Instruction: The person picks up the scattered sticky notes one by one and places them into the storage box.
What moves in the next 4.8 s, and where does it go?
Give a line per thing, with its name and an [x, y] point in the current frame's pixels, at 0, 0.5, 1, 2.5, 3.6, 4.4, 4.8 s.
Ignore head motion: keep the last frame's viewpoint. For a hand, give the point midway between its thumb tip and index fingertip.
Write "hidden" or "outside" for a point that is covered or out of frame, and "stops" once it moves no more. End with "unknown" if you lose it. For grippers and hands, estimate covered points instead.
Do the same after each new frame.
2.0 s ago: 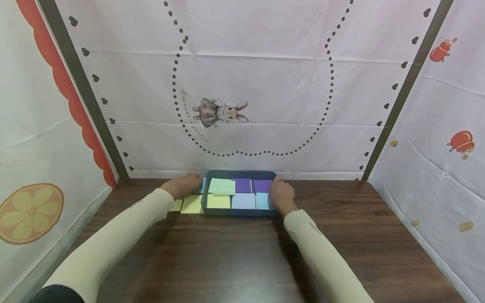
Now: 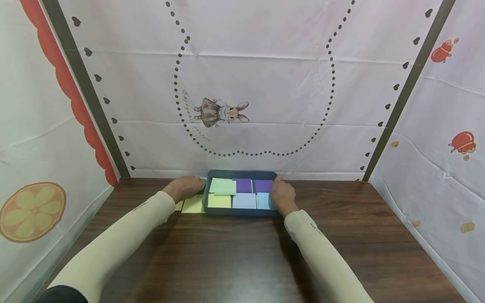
light blue sticky note: [202, 179] [202, 179] [203, 179] [202, 173] [206, 165] [221, 167] [227, 171]
left hand: [194, 190] [191, 190] [186, 185] [181, 176] [186, 171] [201, 172] [205, 175]

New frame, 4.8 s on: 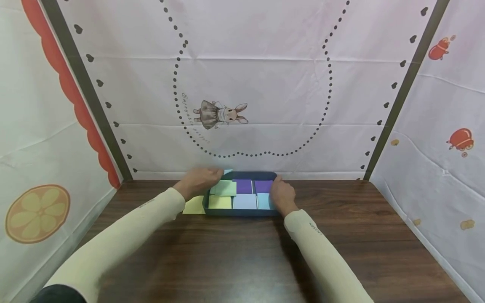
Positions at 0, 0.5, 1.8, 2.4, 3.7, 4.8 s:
light blue sticky note: [227, 172] [235, 174] [253, 179] [257, 180] hidden hidden
left hand: [205, 176] [214, 177] [235, 184] [241, 185] [254, 189] [259, 188]

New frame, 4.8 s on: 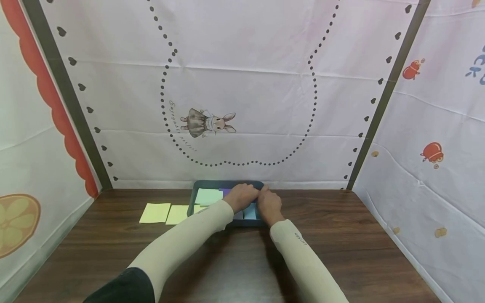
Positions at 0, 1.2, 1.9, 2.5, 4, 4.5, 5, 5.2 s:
left hand: [247, 197] [241, 197] [229, 194] [212, 190] [182, 191] [182, 191] [176, 208] [176, 210]

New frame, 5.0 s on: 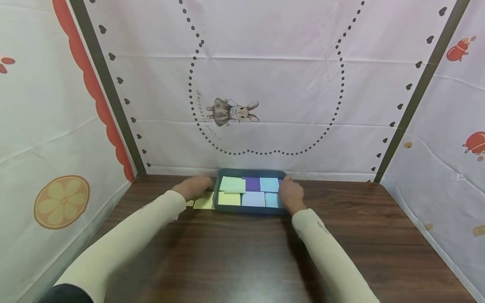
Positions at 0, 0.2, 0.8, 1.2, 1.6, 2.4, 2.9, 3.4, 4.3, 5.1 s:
yellow sticky note: [204, 201] [204, 201] [204, 196] [204, 196] [204, 195] [202, 190] [200, 185] [202, 178] [214, 169] [230, 176]
left hand: [202, 194] [202, 195] [203, 193] [202, 192] [203, 189] [196, 182] [194, 176] [194, 170] [208, 161] [225, 167]

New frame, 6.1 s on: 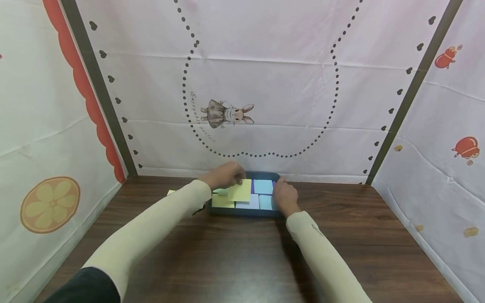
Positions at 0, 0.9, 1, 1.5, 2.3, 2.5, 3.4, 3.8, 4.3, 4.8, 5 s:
yellow sticky note: [239, 190] [246, 197] [247, 197] stops
left hand: [233, 181] [240, 188] [240, 189] [242, 192] [242, 194] [240, 194] [241, 195] [236, 191] [229, 179] [222, 177] [219, 176]

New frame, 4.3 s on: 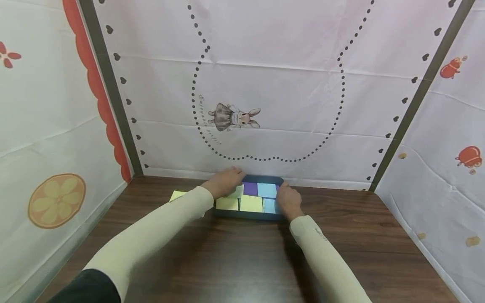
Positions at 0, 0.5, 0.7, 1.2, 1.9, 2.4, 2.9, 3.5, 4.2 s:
yellow sticky note: [177, 195] [177, 195] [177, 195] [177, 195] [177, 195] [177, 195] [177, 195] [177, 195] [186, 202]
left hand: [234, 181] [227, 179] [224, 178] [211, 175] [203, 178] [195, 180] [193, 185] [185, 194] [183, 201]

